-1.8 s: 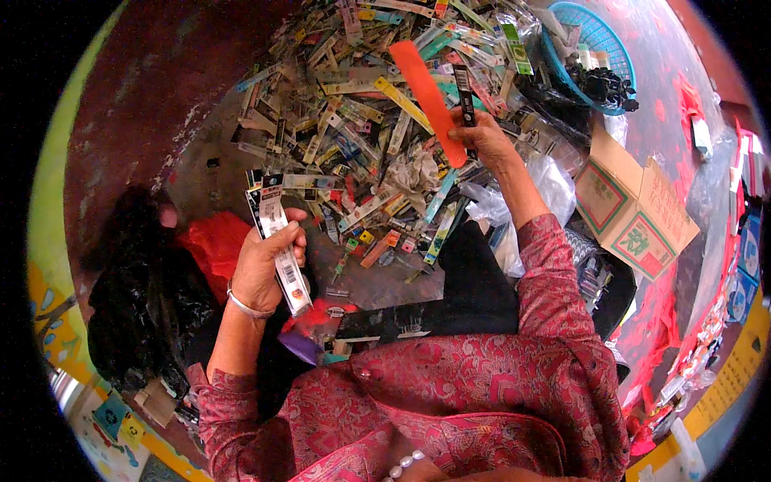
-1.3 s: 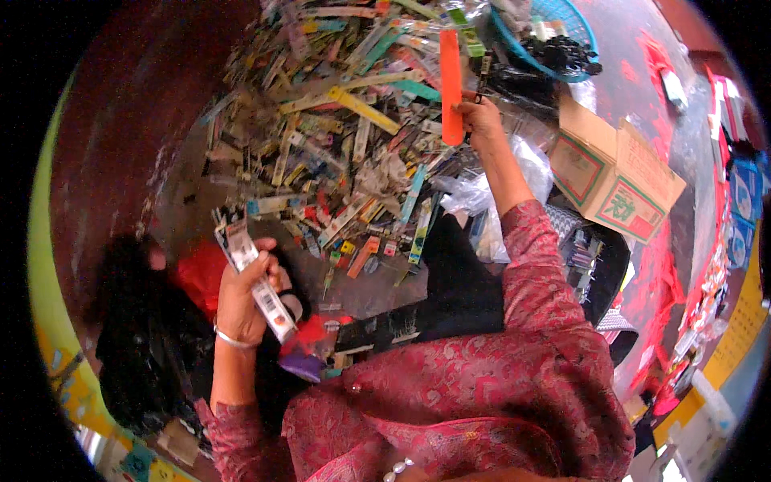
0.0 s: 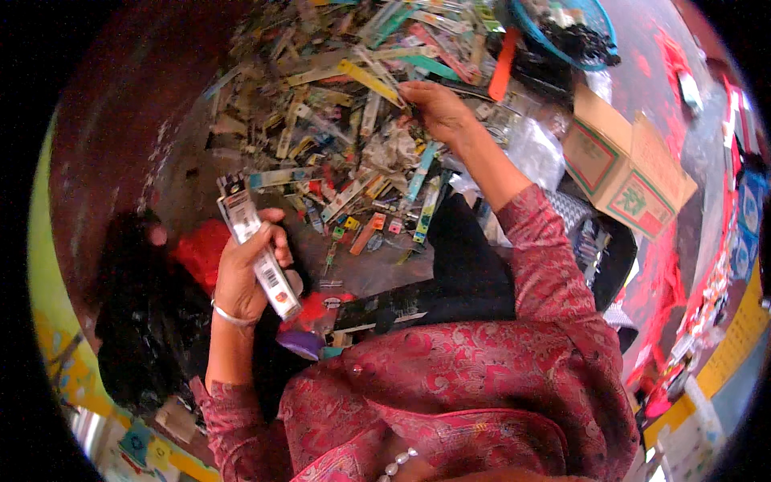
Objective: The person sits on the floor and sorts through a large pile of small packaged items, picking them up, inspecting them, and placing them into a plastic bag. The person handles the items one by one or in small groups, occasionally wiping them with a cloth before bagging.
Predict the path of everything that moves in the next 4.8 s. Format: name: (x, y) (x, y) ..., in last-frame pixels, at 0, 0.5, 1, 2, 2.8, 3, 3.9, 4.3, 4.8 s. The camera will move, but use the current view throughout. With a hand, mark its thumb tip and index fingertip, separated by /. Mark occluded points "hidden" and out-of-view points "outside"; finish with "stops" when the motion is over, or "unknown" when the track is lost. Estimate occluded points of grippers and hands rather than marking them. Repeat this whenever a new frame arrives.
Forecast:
bundle of pen refill packets: (259, 249) (261, 255) (259, 238) (321, 231) (205, 260) (201, 266) (333, 323) (316, 315) (296, 279)
black-labelled pen refill packet: (390, 82) (377, 94) (320, 188) (323, 212) hidden hidden hidden hidden hidden
grey-white wiping cloth: (392, 147) (392, 147) (392, 147) (392, 147) (408, 134) (472, 91) (319, 284) (333, 237) (535, 185)
left hand: (265, 225)/(279, 212) (266, 223)/(281, 212) (259, 206)/(273, 195) (311, 258)/(316, 221) (196, 217)/(213, 199) (164, 210)/(176, 207) (366, 336)/(383, 329) (352, 339)/(367, 322) (323, 299)/(343, 295)
right hand: (402, 87)/(396, 87) (391, 101)/(388, 94) (318, 181)/(316, 183) (323, 219)/(316, 228) (417, 125)/(412, 117) (507, 84)/(484, 57) (302, 276)/(290, 196) (303, 229)/(314, 171) (578, 89)/(585, 63)

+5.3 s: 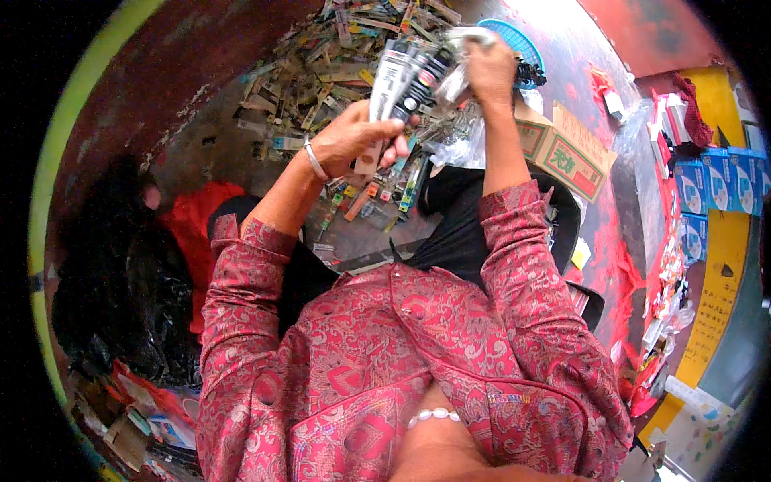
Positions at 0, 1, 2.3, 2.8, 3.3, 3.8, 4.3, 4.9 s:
bundle of pen refill packets: (390, 102) (378, 86) (396, 91) (384, 104) (371, 92) (395, 108) (369, 91) (385, 97)
black-labelled pen refill packet: (418, 92) (402, 62) (396, 60) (381, 62) (366, 64) (408, 83) (376, 55) hidden
grey-white wiping cloth: (463, 63) (429, 79) (458, 72) (390, 77) (457, 60) (441, 49) (426, 93) (425, 91)
left hand: (402, 125)/(413, 125) (394, 94)/(405, 101) (418, 120)/(424, 105) (407, 129)/(414, 108) (389, 117)/(396, 97) (405, 147)/(415, 124) (382, 105)/(403, 95) (395, 112)/(412, 104)
right hand: (468, 43)/(472, 36) (433, 57)/(409, 57) (428, 51)/(432, 49) (385, 84)/(384, 63) (441, 51)/(442, 48) (430, 43)/(436, 32) (405, 55)/(389, 59) (401, 66)/(401, 61)

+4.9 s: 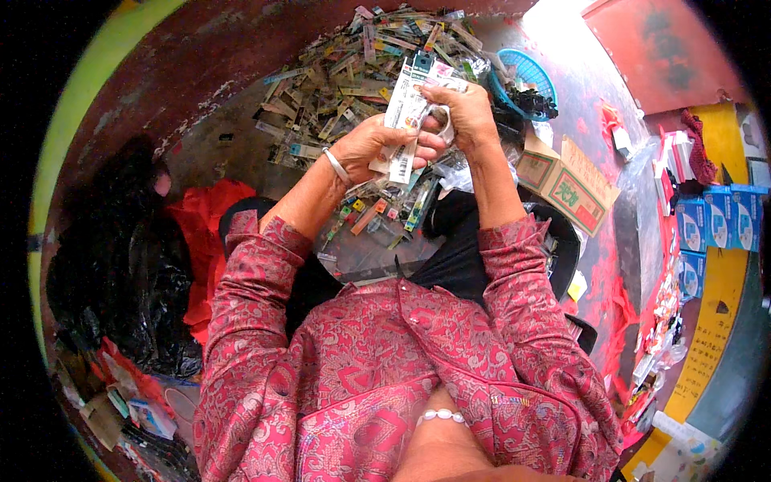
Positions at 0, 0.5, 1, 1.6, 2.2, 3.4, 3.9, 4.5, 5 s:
bundle of pen refill packets: (407, 118) (400, 140) (408, 131) (396, 112) (379, 73) (407, 135) (410, 100) (429, 98) (412, 109)
grey-white wiping cloth: (443, 116) (418, 100) (496, 85) (493, 79) (410, 142) (441, 82) (460, 123) (449, 116) (456, 127)
left hand: (417, 133)/(431, 127) (421, 146)/(432, 131) (415, 154)/(429, 144) (408, 132)/(423, 120) (386, 89)/(399, 93) (412, 144)/(418, 153) (414, 132)/(415, 136) (423, 132)/(421, 144) (416, 122)/(425, 134)
right hand: (426, 89)/(425, 84) (408, 99)/(409, 80) (499, 66)/(503, 64) (489, 65)/(491, 64) (380, 139)/(384, 136) (448, 94)/(433, 65) (472, 79)/(468, 81) (420, 95)/(432, 89) (443, 99)/(449, 90)

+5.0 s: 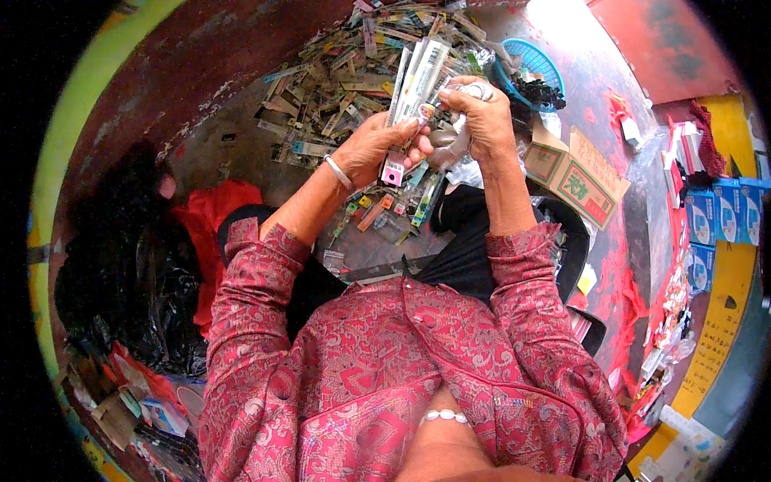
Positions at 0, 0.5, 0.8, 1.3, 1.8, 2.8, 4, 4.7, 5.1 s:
bundle of pen refill packets: (412, 106) (408, 108) (404, 141) (417, 113) (416, 108) (404, 108) (410, 111) (406, 106) (400, 111)
grey-white wiping cloth: (458, 123) (500, 98) (424, 95) (472, 114) (480, 117) (518, 112) (467, 115) (493, 89) (423, 99)
left hand: (416, 119)/(426, 131) (416, 129)/(423, 126) (421, 149)/(427, 151) (422, 146)/(424, 140) (415, 127)/(424, 132) (405, 129)/(412, 129) (417, 129)/(412, 135) (408, 122)/(410, 116) (413, 133)/(416, 125)
right hand: (444, 94)/(450, 84) (495, 66)/(498, 70) (419, 91)/(419, 77) (447, 72)/(458, 82) (460, 84)/(465, 91) (517, 68)/(517, 72) (448, 83)/(450, 80) (475, 74)/(486, 61) (416, 90)/(408, 62)

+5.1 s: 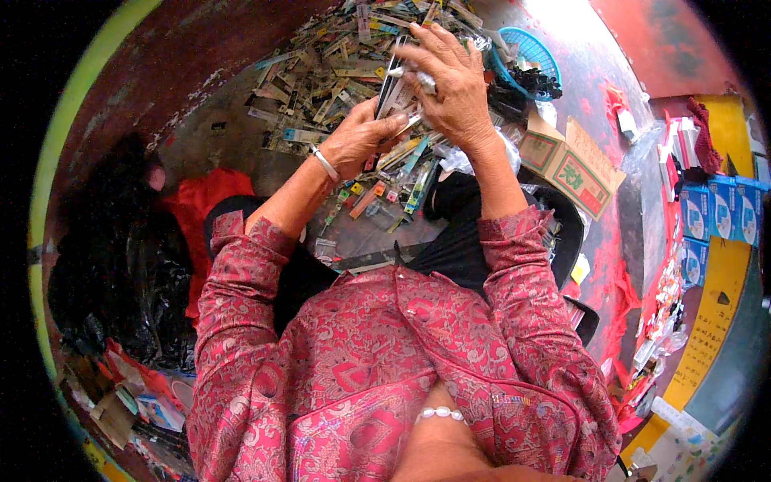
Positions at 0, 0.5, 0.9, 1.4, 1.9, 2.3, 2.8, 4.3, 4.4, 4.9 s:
bundle of pen refill packets: (395, 96) (405, 96) (375, 94) (415, 93) (379, 67) (392, 77) (403, 78) (399, 130) (413, 118) (402, 99)
grey-white wiping cloth: (419, 84) (512, 91) (399, 87) (455, 74) (483, 70) (469, 81) (439, 101) (418, 60) (487, 46) (438, 111)
left hand: (408, 118)/(411, 111) (401, 116)/(401, 122) (400, 100)/(404, 106) (406, 116)/(409, 114) (384, 93)/(388, 87) (397, 101)/(398, 86) (413, 123)/(418, 105) (413, 136)/(419, 125) (415, 138)/(423, 121) (417, 136)/(420, 118)
right hand: (411, 74)/(405, 46) (537, 42)/(531, 41) (424, 76)/(425, 56) (456, 69)/(460, 59) (508, 57)/(486, 46) (485, 55)/(470, 49) (452, 69)/(453, 45) (445, 59)/(452, 58) (501, 48)/(506, 46) (429, 72)/(434, 66)

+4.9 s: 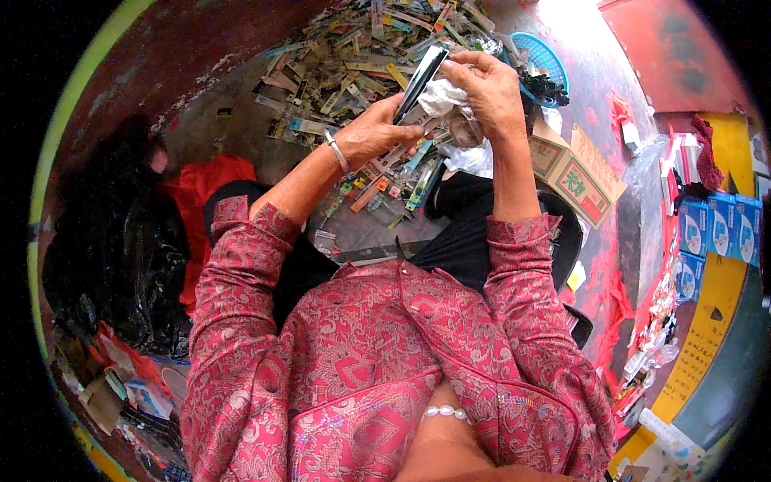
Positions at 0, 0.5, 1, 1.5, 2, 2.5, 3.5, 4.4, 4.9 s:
bundle of pen refill packets: (416, 94) (419, 95) (425, 90) (420, 97) (427, 101) (417, 87) (420, 102) (409, 99) (413, 117)
grey-white wiping cloth: (451, 108) (455, 106) (461, 105) (448, 114) (463, 125) (460, 122) (518, 57) (448, 133) (444, 137)
left hand: (428, 130)/(432, 114) (429, 123)/(433, 115) (421, 105)/(434, 108) (430, 124)/(436, 109) (430, 136)/(439, 116) (417, 108)/(422, 97) (416, 127)/(421, 109) (398, 113)/(422, 107) (418, 123)/(426, 137)
right hand: (444, 69)/(449, 64) (453, 69)/(452, 62) (460, 68)/(453, 53) (447, 78)/(451, 66) (461, 91)/(450, 67) (465, 88)/(456, 73) (522, 49)/(526, 51) (443, 84)/(418, 69) (419, 79)/(423, 85)

